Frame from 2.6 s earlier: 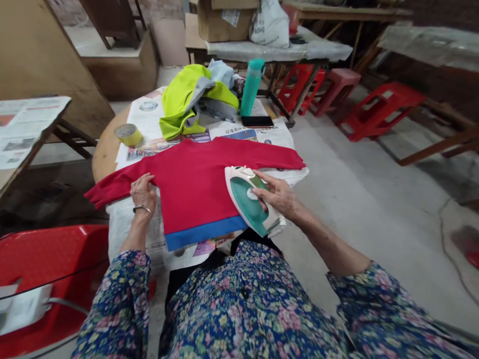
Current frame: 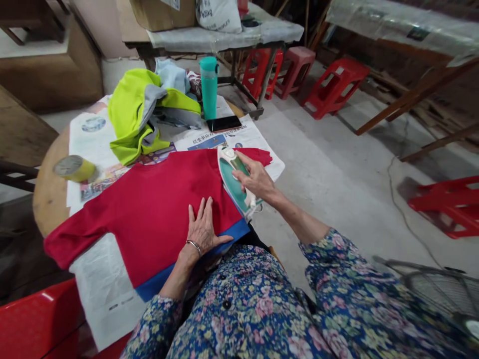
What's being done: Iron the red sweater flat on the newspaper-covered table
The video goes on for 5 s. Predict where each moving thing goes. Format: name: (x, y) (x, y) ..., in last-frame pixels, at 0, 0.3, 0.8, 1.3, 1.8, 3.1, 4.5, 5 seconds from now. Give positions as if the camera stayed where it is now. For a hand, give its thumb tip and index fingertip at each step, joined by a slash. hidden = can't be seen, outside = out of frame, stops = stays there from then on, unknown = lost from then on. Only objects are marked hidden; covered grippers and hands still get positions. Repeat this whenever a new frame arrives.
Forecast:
green and white iron: (237, 182) (236, 218) (242, 177) (260, 165) (215, 169) (192, 178) (201, 194) (197, 174)
left hand: (229, 233)/(211, 199) (230, 235)/(205, 197) (228, 239)/(223, 207) (229, 239)/(223, 208) (229, 240)/(224, 207) (236, 241)/(233, 217) (224, 254)/(223, 240) (225, 254)/(225, 240)
right hand: (231, 174)/(228, 154) (235, 212)/(227, 189) (239, 166)/(235, 151) (254, 157)/(254, 141) (210, 159)/(205, 144) (187, 173)/(173, 160) (195, 190)/(187, 170) (185, 163)/(182, 147)

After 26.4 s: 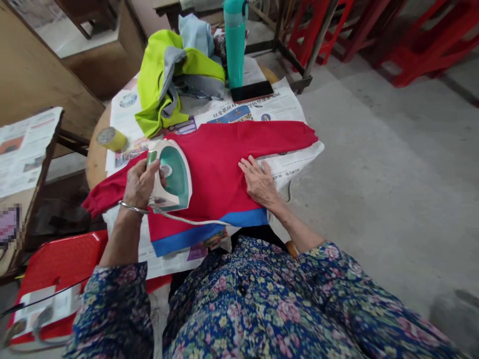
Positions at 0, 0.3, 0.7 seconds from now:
green and white iron: (168, 176) (148, 205) (172, 199)
left hand: (164, 159)/(158, 169) (140, 189)/(139, 202) (169, 188)/(165, 202)

